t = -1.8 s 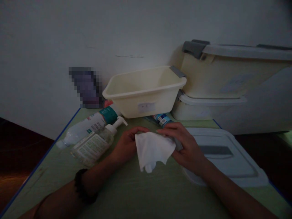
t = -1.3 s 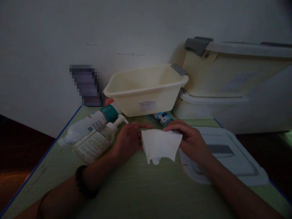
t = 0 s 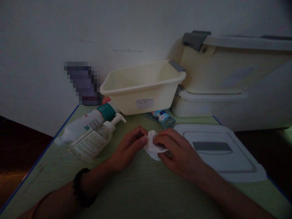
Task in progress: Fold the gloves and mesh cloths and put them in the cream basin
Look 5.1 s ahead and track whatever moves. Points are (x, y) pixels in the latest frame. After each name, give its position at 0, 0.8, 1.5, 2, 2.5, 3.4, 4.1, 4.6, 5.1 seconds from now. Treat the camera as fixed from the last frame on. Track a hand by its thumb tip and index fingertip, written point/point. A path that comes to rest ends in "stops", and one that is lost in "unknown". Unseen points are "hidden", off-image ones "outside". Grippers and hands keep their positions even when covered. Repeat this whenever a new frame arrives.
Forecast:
white glove: (153, 145) (161, 143) (153, 102) (160, 136) (187, 102) (146, 105) (131, 80) (127, 83) hidden
cream plastic basin: (143, 88) (143, 88) (143, 88) (147, 92) (145, 72) (147, 86) (136, 76) (130, 72) (139, 70)
left hand: (152, 138)/(147, 142) (156, 144)/(150, 136) (95, 70)/(93, 70) (113, 90)/(115, 89) (91, 68)/(85, 57) (93, 71)/(92, 61) unknown
right hand: (162, 149)/(154, 145) (158, 146)/(158, 138) (154, 100)/(153, 98) (161, 129)/(159, 134) (192, 100)/(178, 95) (157, 91)/(151, 83) (155, 88)/(159, 81) (154, 95)/(153, 94) (162, 84)/(162, 81)

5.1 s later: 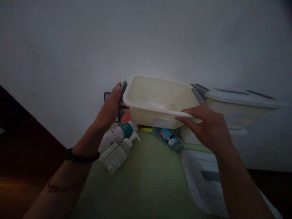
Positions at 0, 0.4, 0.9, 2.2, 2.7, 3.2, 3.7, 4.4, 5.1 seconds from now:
cream plastic basin: (160, 103) (163, 105) (161, 101) (159, 96) (160, 93) (159, 96) (156, 94) (155, 92) (150, 89)
left hand: (120, 85)/(124, 82) (146, 119)/(143, 106) (143, 111)/(137, 107) (136, 102)/(117, 77) (145, 111)/(137, 93) (147, 113)/(132, 91) (146, 109)/(130, 90) (141, 111)/(113, 78) (135, 102)/(115, 89)
right hand: (179, 118)/(178, 115) (177, 117)/(178, 114) (181, 113)/(181, 109) (180, 111)/(179, 103) (189, 105)/(184, 98) (186, 106)/(184, 96) (183, 107)/(184, 94) (178, 111)/(185, 96) (148, 136)/(148, 127)

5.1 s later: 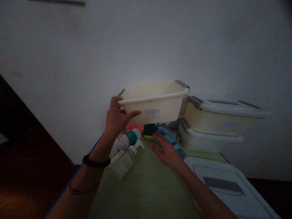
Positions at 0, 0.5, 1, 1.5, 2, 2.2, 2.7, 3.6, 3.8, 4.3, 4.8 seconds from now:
white glove: hidden hidden hidden hidden (162, 113) (166, 127) (173, 146) (170, 156) (166, 155) (165, 167) (167, 169)
cream plastic basin: (153, 103) (152, 103) (157, 108) (160, 112) (162, 120) (166, 127) (168, 142) (166, 153) (163, 153) (164, 158) (165, 159)
yellow and green sponge: (149, 131) (148, 130) (161, 162) (163, 172) (207, 104) (189, 112) (177, 118) (163, 132) (163, 140) (162, 145) (156, 143)
left hand: (141, 113)/(124, 102) (140, 112)/(123, 102) (144, 117)/(128, 104) (148, 121)/(132, 108) (149, 127)/(138, 123) (147, 136)/(139, 129) (146, 142)/(142, 136) (137, 142)/(142, 131) (139, 118)/(137, 116) (136, 122)/(141, 115) (140, 125)/(147, 117)
right hand: (152, 143)/(151, 135) (145, 137)/(146, 131) (176, 169)/(167, 161) (171, 184)/(161, 164) (213, 115)/(208, 101) (192, 121)/(188, 109) (176, 129)/(175, 115) (165, 141)/(161, 128) (168, 146)/(159, 129) (166, 154)/(156, 136) (160, 154)/(151, 139)

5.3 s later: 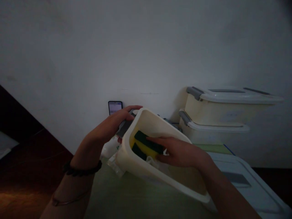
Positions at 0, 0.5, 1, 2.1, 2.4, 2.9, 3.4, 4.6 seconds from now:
white glove: (157, 165) (162, 165) (168, 140) (174, 114) (170, 120) (158, 100) (156, 103) (157, 105)
cream plastic basin: (160, 155) (160, 154) (157, 129) (157, 105) (159, 111) (145, 101) (144, 104) (147, 106)
yellow and green sponge: (148, 144) (143, 141) (144, 127) (149, 106) (146, 113) (136, 101) (137, 103) (140, 105)
small blue bottle: (189, 148) (189, 148) (189, 148) (189, 148) (189, 148) (189, 148) hidden (157, 156)
left hand: (133, 119)/(143, 111) (135, 118)/(145, 111) (117, 104)/(129, 97) (111, 98)/(112, 82) (138, 131)/(132, 121) (132, 114)/(124, 112) (136, 115)/(128, 113) (137, 115)/(129, 115)
right hand: (157, 157)/(146, 138) (155, 154)/(154, 152) (191, 118)/(187, 114) (203, 112)/(207, 103) (198, 112)/(198, 101) (179, 138)/(179, 142) unknown

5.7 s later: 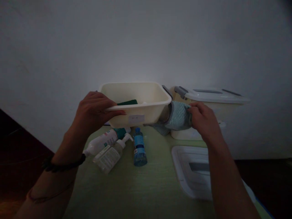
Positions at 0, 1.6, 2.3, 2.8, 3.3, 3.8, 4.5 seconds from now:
white glove: (145, 102) hidden (154, 121) stops
cream plastic basin: (133, 105) (138, 109) (147, 119) (150, 119) stops
yellow and green sponge: (128, 102) (132, 106) (142, 118) stops
grey-green mesh cloth: (174, 117) (162, 145) (177, 134) (159, 131) (155, 156) (163, 149) (156, 142)
left hand: (124, 111)/(116, 109) (129, 115)/(122, 112) (143, 127)/(134, 125) (142, 127)/(143, 121) (154, 144)/(149, 155) (152, 153)/(150, 148) (135, 140)/(137, 143)
right hand: (189, 109)/(184, 112) (159, 137)/(160, 133) (178, 126)/(180, 131) (166, 118)/(162, 117) (159, 139)/(160, 136) (151, 189)/(153, 148) (174, 144)/(171, 152)

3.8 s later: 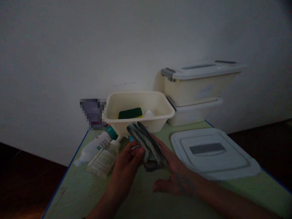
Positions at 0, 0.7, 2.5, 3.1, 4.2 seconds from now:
grey-green mesh cloth: (149, 146) (154, 144) (150, 160) (153, 164) (153, 165)
left hand: (145, 148)/(144, 144) (126, 139)/(130, 141) (122, 145)/(125, 147) (154, 177)/(154, 160) (150, 169)/(154, 167)
right hand: (150, 187)/(146, 143) (169, 134)/(167, 142) (180, 130)/(181, 130) (161, 168)/(154, 136) (156, 176)/(149, 147)

